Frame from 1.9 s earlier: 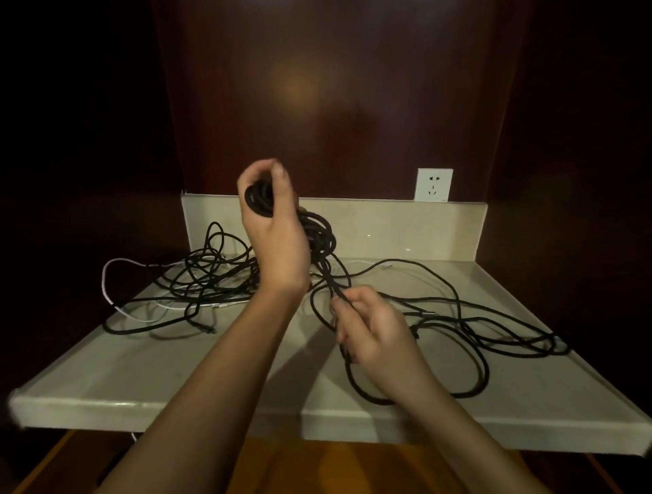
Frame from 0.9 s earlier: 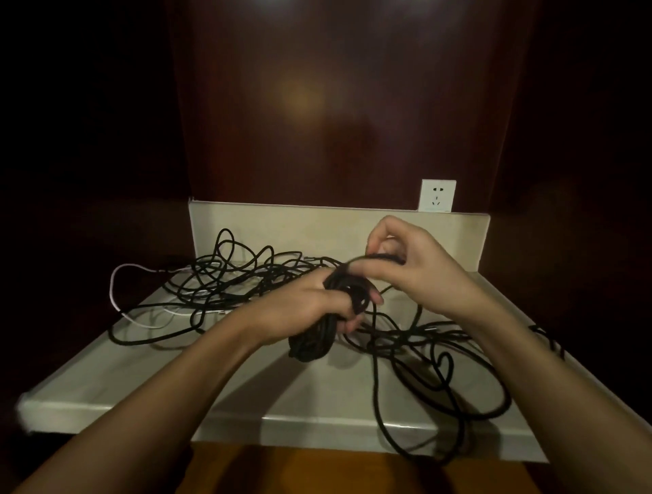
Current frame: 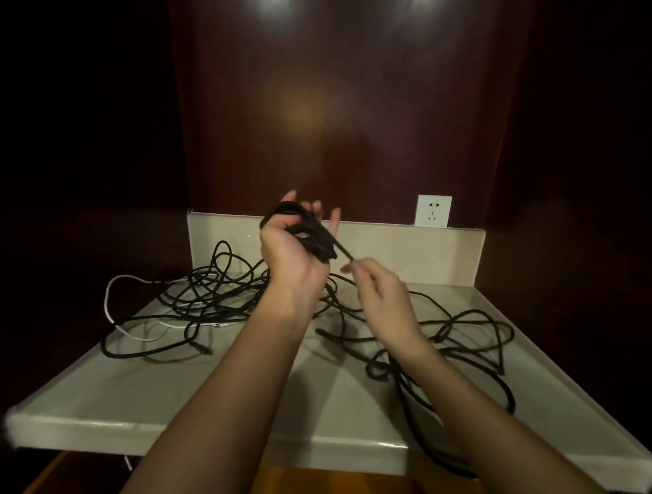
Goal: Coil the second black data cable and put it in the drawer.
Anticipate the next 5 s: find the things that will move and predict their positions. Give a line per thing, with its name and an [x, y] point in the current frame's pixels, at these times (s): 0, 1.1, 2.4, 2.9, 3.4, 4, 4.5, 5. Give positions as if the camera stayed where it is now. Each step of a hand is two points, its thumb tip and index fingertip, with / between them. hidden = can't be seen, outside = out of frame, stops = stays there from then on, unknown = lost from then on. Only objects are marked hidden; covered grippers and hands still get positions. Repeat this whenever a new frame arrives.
thick black data cable: [310, 232] [332, 375] [315, 261] [322, 234] [322, 258] [336, 333] [320, 332] [327, 305]
left hand: [300, 216]/[300, 193] [394, 372]/[382, 361] [317, 241]/[323, 213] [307, 221]/[290, 191] [334, 252]/[329, 234] [348, 345]/[355, 334] [332, 344]/[370, 318] [343, 289]/[379, 257]
right hand: [354, 265]/[343, 275] [349, 343]/[374, 319] [349, 329]/[351, 311] [335, 305]/[333, 302] [364, 337]/[360, 331] [347, 330]/[376, 301] [377, 294]/[385, 277] [365, 301]/[383, 286]

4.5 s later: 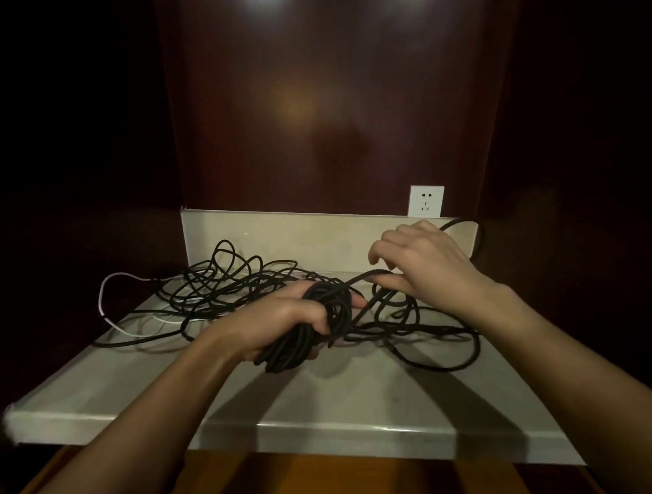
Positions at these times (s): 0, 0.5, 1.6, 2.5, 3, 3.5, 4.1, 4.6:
thick black data cable: [314, 321] [320, 294] [321, 237] [322, 343] [330, 308] [336, 270] [340, 270] [346, 284]
left hand: [325, 331]/[363, 305] [333, 277]/[370, 245] [307, 201]/[289, 178] [342, 338]/[364, 320] [349, 294]/[378, 272] [328, 252]/[342, 227] [330, 245]/[315, 219] [361, 256]/[367, 224]
right hand: [369, 282]/[377, 265] [358, 289]/[375, 274] [329, 355]/[320, 358] [355, 302]/[370, 306] [382, 249]/[378, 282] [353, 291]/[329, 314] [332, 338]/[329, 356] [358, 342]/[359, 351]

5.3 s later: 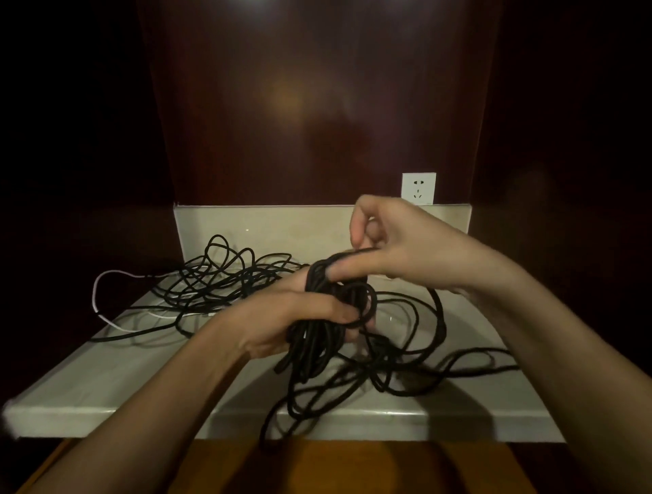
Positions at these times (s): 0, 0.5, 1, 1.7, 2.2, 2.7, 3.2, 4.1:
thick black data cable: [324, 324] [316, 302] [320, 291] [293, 231] [322, 236] [313, 328] [304, 306] [319, 228]
left hand: [355, 328]/[368, 295] [332, 297]/[360, 257] [326, 272]/[342, 231] [280, 205]/[258, 182] [323, 240]/[331, 206] [348, 304]/[368, 298] [315, 295]/[344, 270] [313, 203]/[338, 174]
right hand: [325, 276]/[354, 244] [365, 252]/[359, 266] [342, 282]/[333, 307] [322, 321]/[307, 309] [329, 312]/[346, 314] [320, 287]/[367, 282] [319, 261]/[339, 245] [351, 204]/[349, 198]

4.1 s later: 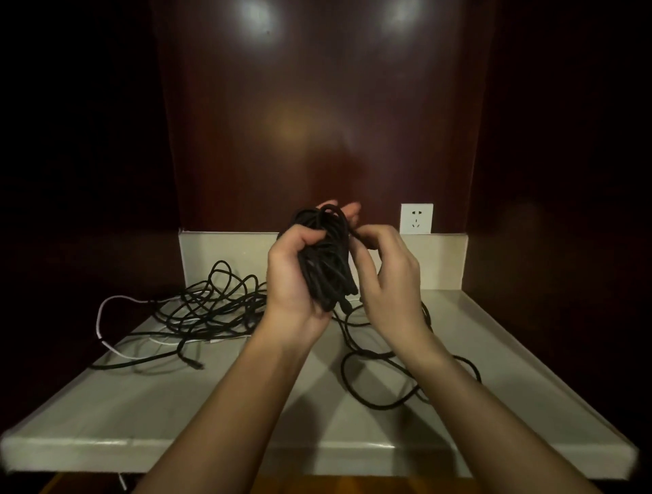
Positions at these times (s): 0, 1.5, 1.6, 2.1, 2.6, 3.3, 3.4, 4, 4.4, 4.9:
thick black data cable: [326, 260] [303, 270] [304, 274] [342, 378] [313, 409] [314, 363] [303, 355] [291, 327] [292, 302] [312, 370]
left hand: [321, 237]/[345, 211] [288, 247]/[268, 213] [312, 264]/[306, 224] [377, 343]/[377, 337] [359, 383]/[358, 355] [337, 346]/[365, 325] [312, 332]/[345, 316] [275, 296]/[269, 276] [299, 282]/[278, 252] [350, 321]/[358, 323]
right hand: [356, 238]/[354, 232] [324, 358]/[312, 369] [332, 379]/[335, 383] [380, 348]/[383, 343] [363, 366]/[375, 356] [355, 305]/[362, 296] [340, 331]/[343, 313] [326, 378]/[308, 374] [318, 422]/[310, 437] [318, 380]/[343, 354]

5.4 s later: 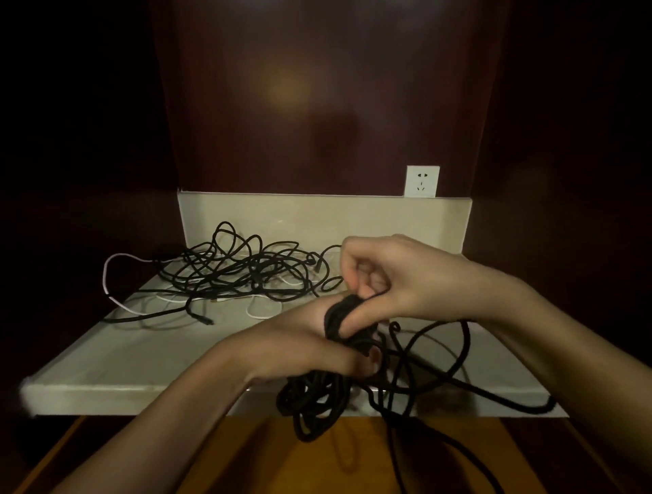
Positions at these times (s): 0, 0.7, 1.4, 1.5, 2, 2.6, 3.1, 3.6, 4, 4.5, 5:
thick black data cable: [326, 377] [306, 249] [323, 210] [321, 201] [350, 215] [338, 200] [370, 273] [359, 320] [358, 290] [343, 252] [337, 210]
left hand: [366, 364]/[382, 325] [319, 226]/[356, 215] [316, 181]/[323, 162] [309, 173]/[315, 159] [352, 189]/[334, 155] [322, 159]/[300, 145] [410, 243]/[406, 225] [406, 311]/[422, 279] [371, 273]/[394, 251] [337, 233]/[324, 199] [348, 215]/[328, 151]
right hand: [337, 329]/[352, 292] [364, 241]/[360, 266] [364, 230]/[356, 242] [368, 248]/[355, 265] [396, 199]/[406, 199] [356, 281]/[361, 272] [388, 262]/[394, 256] [380, 271]/[406, 259] [398, 229]/[403, 228] [354, 294]/[355, 275] [373, 330]/[389, 354]

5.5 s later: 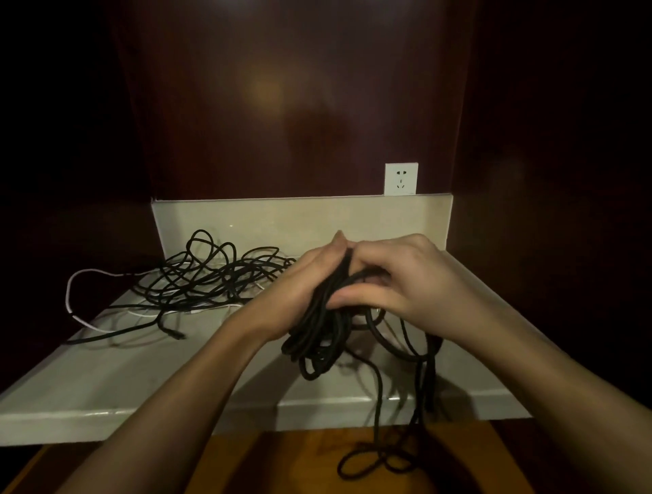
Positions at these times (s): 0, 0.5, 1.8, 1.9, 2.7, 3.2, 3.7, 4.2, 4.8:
thick black data cable: [324, 321] [312, 325] [304, 259] [296, 246] [325, 196] [318, 176] [317, 237] [270, 223] [307, 264]
left hand: [360, 242]/[380, 262] [331, 307]/[351, 284] [308, 229]/[346, 215] [292, 216]/[322, 192] [333, 182]/[304, 120] [326, 183]/[313, 136] [319, 243]/[322, 201] [271, 229]/[264, 191] [306, 230]/[299, 191]
right hand: [332, 297]/[342, 284] [340, 269]/[354, 257] [357, 266]/[362, 232] [342, 306]/[351, 230] [339, 294]/[348, 306] [394, 271]/[401, 267] [409, 219]/[419, 213] [447, 214]/[464, 225] [366, 334]/[372, 260]

